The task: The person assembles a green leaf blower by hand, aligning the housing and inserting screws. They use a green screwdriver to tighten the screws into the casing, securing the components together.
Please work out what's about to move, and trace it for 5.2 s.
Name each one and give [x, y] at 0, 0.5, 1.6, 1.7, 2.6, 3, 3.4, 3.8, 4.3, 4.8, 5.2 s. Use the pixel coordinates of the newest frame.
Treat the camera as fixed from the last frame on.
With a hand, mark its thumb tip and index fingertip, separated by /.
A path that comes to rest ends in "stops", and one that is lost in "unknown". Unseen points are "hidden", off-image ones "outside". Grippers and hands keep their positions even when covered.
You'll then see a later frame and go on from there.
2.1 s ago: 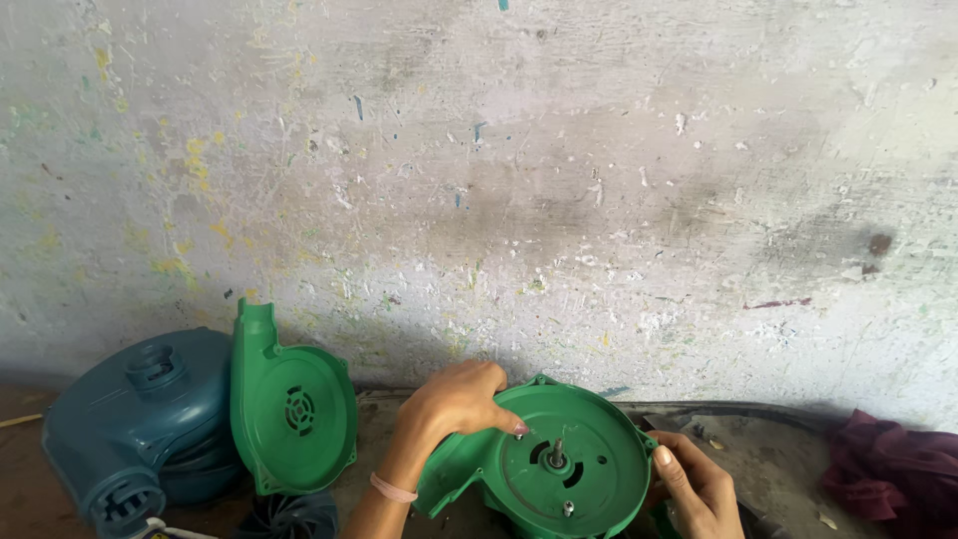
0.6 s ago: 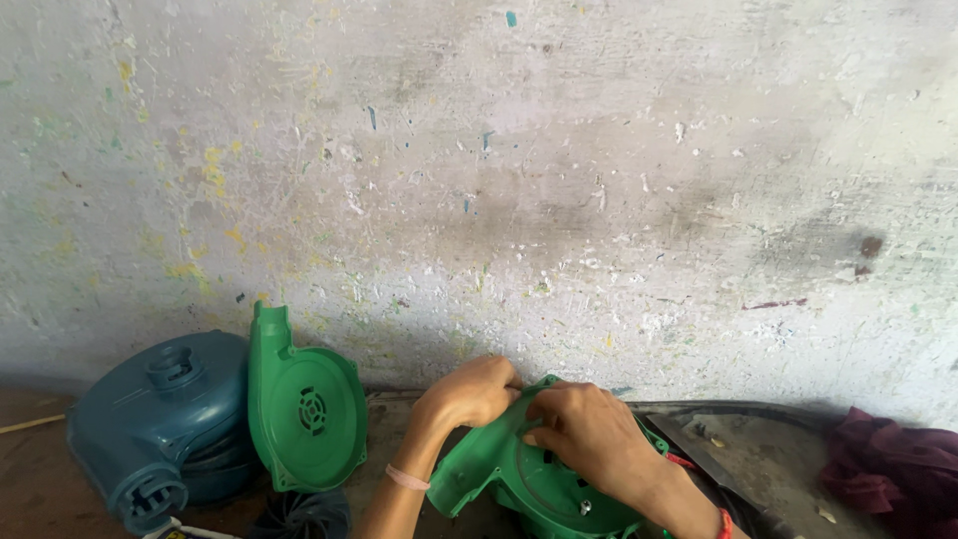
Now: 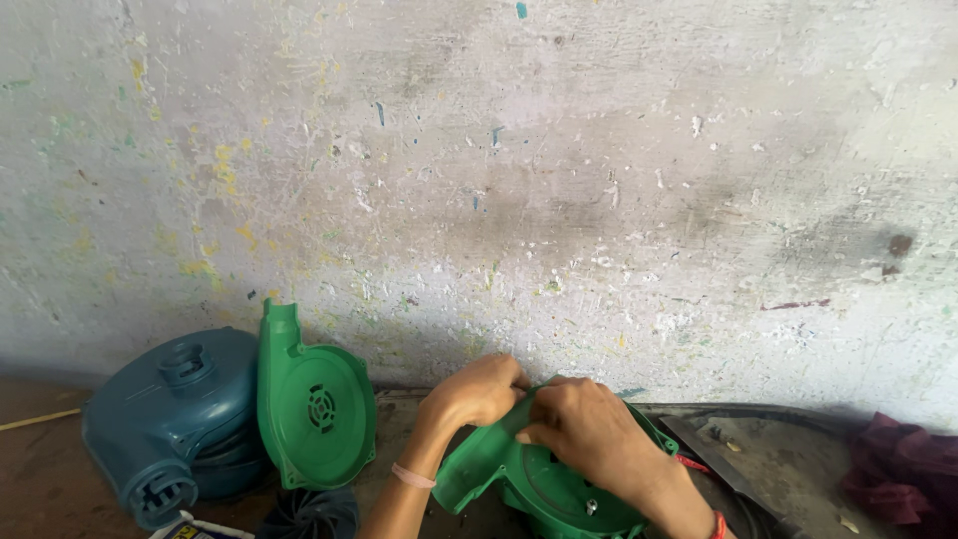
long silver screw: hidden hidden hidden hidden hidden hidden hidden hidden [569, 392] [568, 426] [584, 429]
left hand: [519, 396]/[521, 396] [513, 397]/[517, 396] [506, 392]/[510, 389] [504, 395]/[508, 392] [504, 395]/[508, 394] [503, 395]/[507, 394] [503, 395]/[507, 395] [503, 399]/[503, 397] [528, 397]/[515, 391] [542, 435]/[547, 414] [550, 434]/[545, 411]
right hand: [531, 435]/[535, 422] [547, 440]/[534, 436] [531, 436]/[541, 430] [536, 439]/[535, 434] [536, 439]/[533, 435] [531, 440]/[539, 431] [535, 436]/[537, 426] [532, 445]/[539, 431] [571, 391]/[567, 382] [578, 419]/[573, 411] [582, 508]/[587, 490]

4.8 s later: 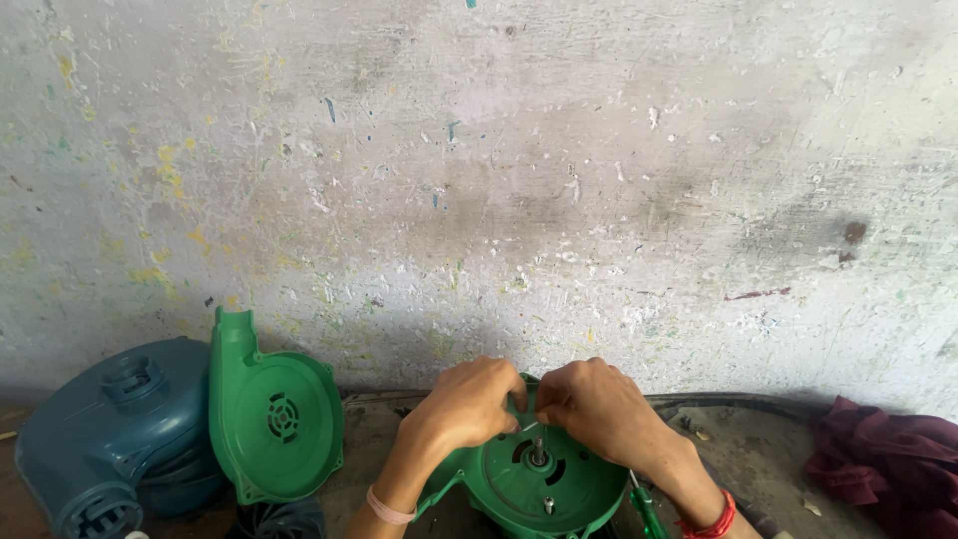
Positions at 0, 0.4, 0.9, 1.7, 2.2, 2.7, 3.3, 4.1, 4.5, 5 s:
long silver screw: [548, 505] hidden hidden [503, 414] [500, 434] stops
left hand: [511, 434]/[516, 412] [520, 432]/[515, 409] [523, 431]/[514, 408] [492, 405]/[495, 396] [483, 412]/[475, 404] [491, 401]/[484, 390] [509, 433]/[509, 416] [494, 450]/[506, 426] [513, 443]/[495, 428] [503, 437]/[509, 426]
right hand: [546, 415]/[542, 408] [547, 509]/[553, 489] [549, 505]/[554, 504] [522, 410]/[508, 401] [507, 421]/[496, 415] [532, 391]/[512, 377] [560, 392]/[552, 388] [636, 456]/[628, 414] [636, 458]/[632, 420] [629, 457]/[626, 423]

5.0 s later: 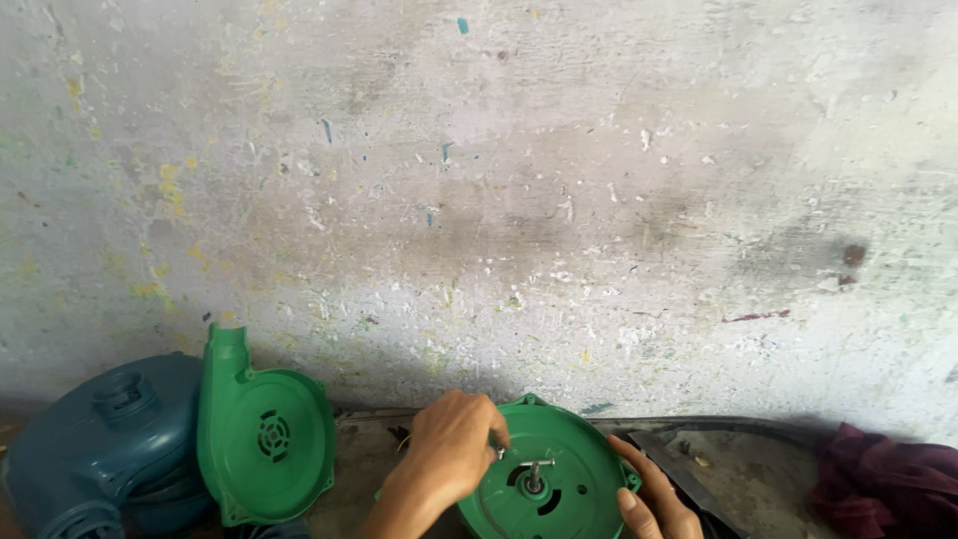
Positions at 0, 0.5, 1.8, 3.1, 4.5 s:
left hand: [497, 458]/[504, 447] [504, 454]/[506, 448] [508, 454]/[493, 443] [510, 450]/[516, 447] [521, 449]/[495, 438]

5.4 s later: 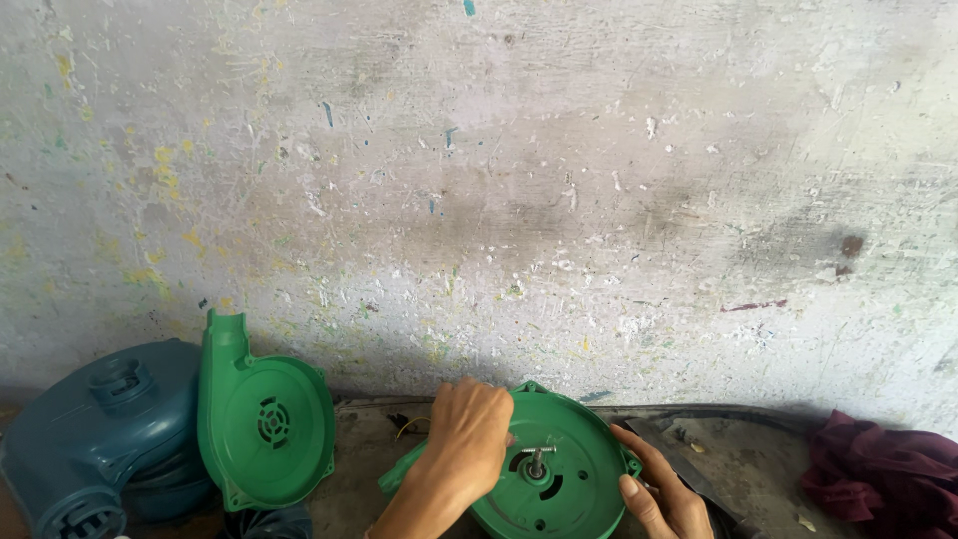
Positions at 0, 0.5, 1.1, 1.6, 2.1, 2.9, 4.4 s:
left hand: [502, 439]/[490, 435] [520, 442]/[504, 437] [517, 431]/[491, 425] [518, 425]/[505, 420] [516, 426]/[502, 425] [520, 433]/[507, 424] [514, 408]/[495, 414]
right hand: [629, 467]/[622, 431] [627, 471]/[621, 432] [625, 475]/[618, 428] [616, 477]/[609, 430] [618, 476]/[611, 427] [609, 491]/[612, 431] [613, 504]/[602, 452]

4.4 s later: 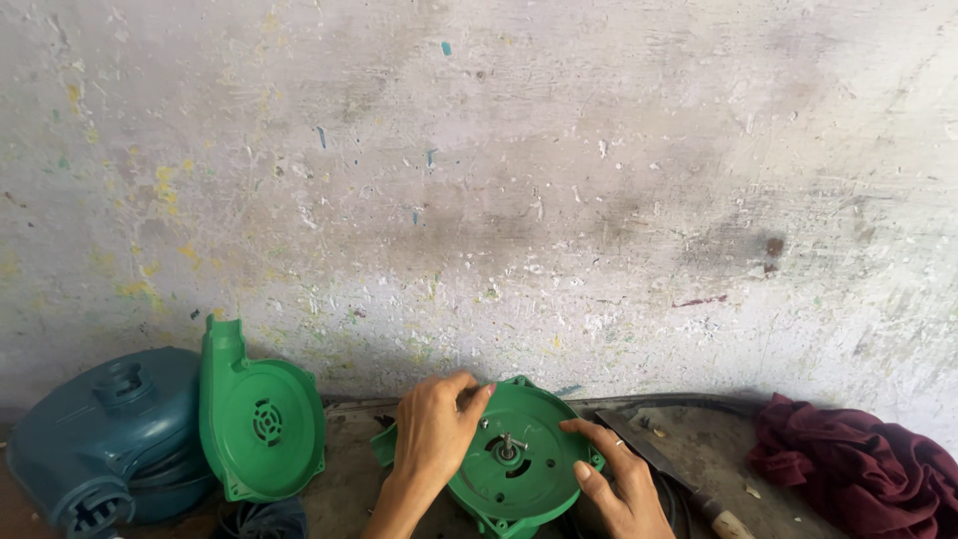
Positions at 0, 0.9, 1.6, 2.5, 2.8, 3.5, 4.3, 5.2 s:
left hand: [491, 388]/[475, 395] [481, 394]/[474, 392] [481, 394]/[475, 396] [492, 409]/[488, 393] [504, 421]/[498, 404] [498, 422]/[495, 408] stops
right hand: [579, 466]/[569, 425] [581, 463]/[569, 426] [580, 463]/[568, 426] [579, 461]/[569, 426] [575, 462]/[565, 421] [568, 458]/[549, 411] stops

